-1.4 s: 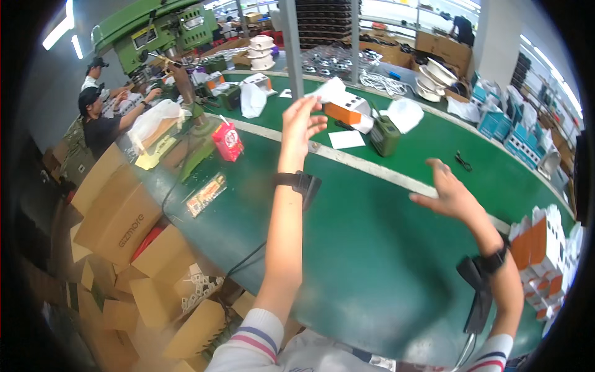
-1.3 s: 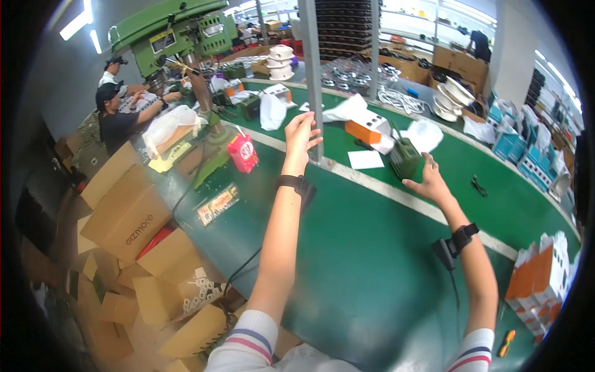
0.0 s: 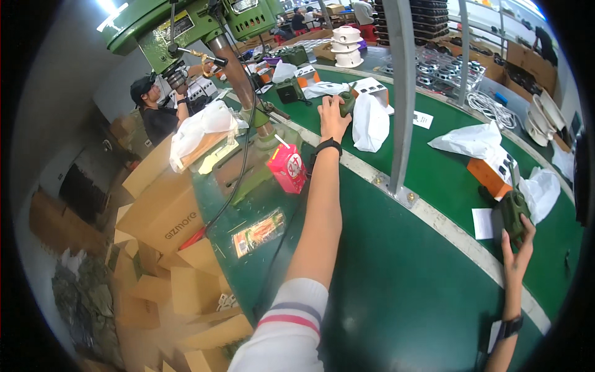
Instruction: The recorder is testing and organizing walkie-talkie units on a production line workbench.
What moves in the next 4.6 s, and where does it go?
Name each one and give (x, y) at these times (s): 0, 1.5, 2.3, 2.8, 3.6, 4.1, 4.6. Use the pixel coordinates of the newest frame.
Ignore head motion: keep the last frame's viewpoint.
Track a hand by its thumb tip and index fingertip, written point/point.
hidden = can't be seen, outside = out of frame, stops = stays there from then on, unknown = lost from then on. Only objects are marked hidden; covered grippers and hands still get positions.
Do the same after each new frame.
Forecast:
olive green walkie-talkie unit with strap: (345, 103) outside outside outside outside outside outside
left hand: (348, 116)/(340, 102) outside outside outside stops
right hand: (507, 234)/(521, 216) outside outside outside outside outside outside

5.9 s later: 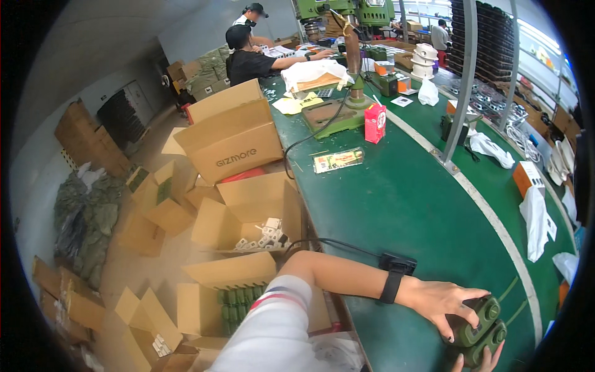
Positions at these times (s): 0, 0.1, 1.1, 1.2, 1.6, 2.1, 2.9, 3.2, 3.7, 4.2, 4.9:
left hand: (442, 339)/(469, 328) (442, 338)/(470, 327) (443, 341)/(468, 337) (441, 339)/(466, 336) (440, 342)/(467, 336) (438, 338)/(466, 333) (435, 336)/(463, 331) (434, 334)/(463, 329) (435, 336)/(466, 331) (436, 338)/(466, 333) (487, 165)/(487, 134)
right hand: (463, 356)/(490, 343) (462, 356)/(489, 343) (463, 360)/(483, 355) (459, 363)/(478, 359) (448, 365)/(476, 361) (451, 362)/(477, 358) (448, 359)/(473, 354) (450, 358)/(472, 353) (450, 359)/(471, 354) (450, 362)/(472, 357) (538, 270)/(551, 250)

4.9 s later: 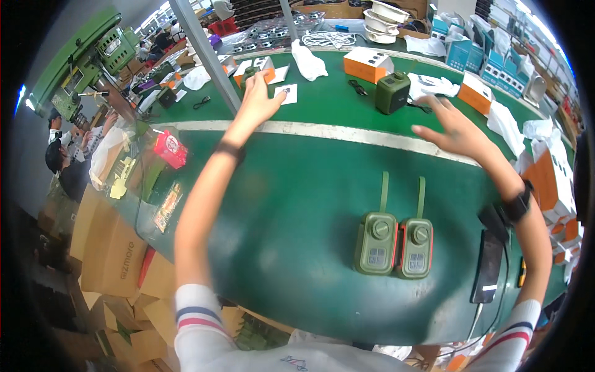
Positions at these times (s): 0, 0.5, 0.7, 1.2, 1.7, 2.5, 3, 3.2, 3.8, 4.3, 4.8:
olive green walkie-talkie unit with strap: (415, 247) (415, 247) (415, 247) (415, 247) (415, 247) (415, 247) (410, 250) (418, 217) (463, 125) (506, 162) (506, 162)
olive green walkie-talkie unit with strap: (377, 243) (377, 243) (377, 243) (377, 243) (377, 243) (377, 243) (378, 246) (385, 231) (322, 96) (347, 118) (347, 118)
olive green walkie-talkie unit with strap: (392, 93) (406, 99) (438, 131) (443, 243) (441, 246) stops
olive green walkie-talkie unit with strap: (250, 79) (276, 84) (296, 118) (326, 233) (328, 224) (328, 224) (328, 224) (328, 224) (328, 224) (328, 224) (333, 234)
left hand: (286, 96)/(267, 72) (282, 91)/(264, 78) (301, 130)/(278, 114) (338, 265)/(332, 236) (357, 273)/(371, 252) (356, 273)/(371, 253) (366, 265)/(384, 205) (378, 245)/(387, 181) (328, 104)/(324, 65) (309, 244)/(319, 218) (332, 259)/(337, 242)
right hand: (418, 133)/(420, 105) (400, 105)/(408, 84) (432, 145)/(440, 115) (424, 277)/(433, 252) (411, 278)/(415, 259) (416, 277)/(416, 259) (404, 268)/(410, 213) (415, 238)/(412, 173) (461, 133)/(464, 101) (453, 267)/(460, 238) (439, 272)/(448, 254)

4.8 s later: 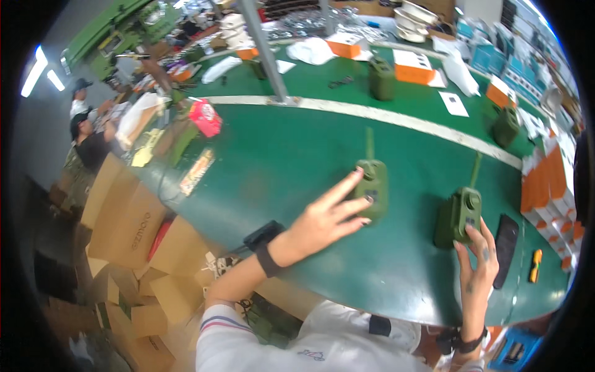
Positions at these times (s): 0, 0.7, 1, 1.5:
olive green walkie-talkie unit with strap: (460, 218) (448, 220) stops
olive green walkie-talkie unit with strap: (370, 190) (394, 202) stops
left hand: (361, 224)/(371, 203) (380, 236)/(390, 215) stops
right hand: (461, 247)/(470, 227) (451, 248)/(456, 230) (452, 248)/(461, 227) (446, 257)/(459, 229)

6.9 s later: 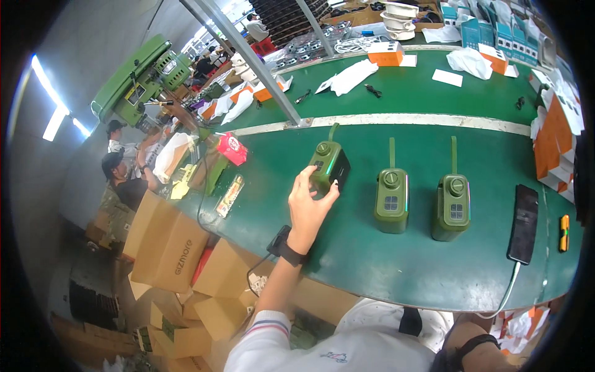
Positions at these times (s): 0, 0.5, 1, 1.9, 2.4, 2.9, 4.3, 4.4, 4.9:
left hand: (334, 184)/(315, 166) (336, 183)/(317, 165) (335, 184)/(317, 166) (338, 192)/(318, 175) (337, 190)/(317, 173) (332, 206)/(311, 184) (371, 238)/(390, 209) (370, 239)/(389, 209) (367, 243)/(399, 225)

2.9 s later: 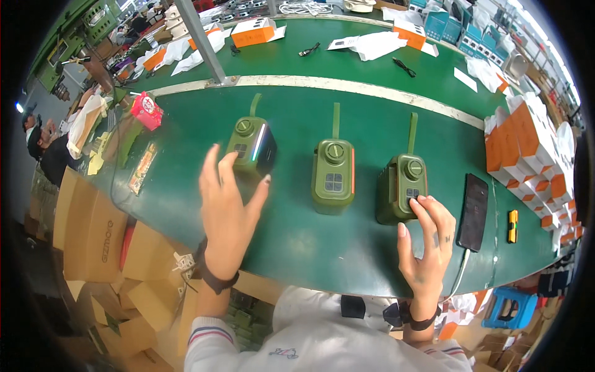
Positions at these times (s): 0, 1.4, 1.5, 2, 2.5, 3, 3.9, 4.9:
left hand: (258, 180)/(232, 152) (308, 220)/(333, 187) (307, 221)/(332, 186) (303, 225)/(343, 206) (300, 226)/(344, 212) (300, 225)/(344, 213) (227, 195)/(227, 155) (230, 190)/(233, 155)

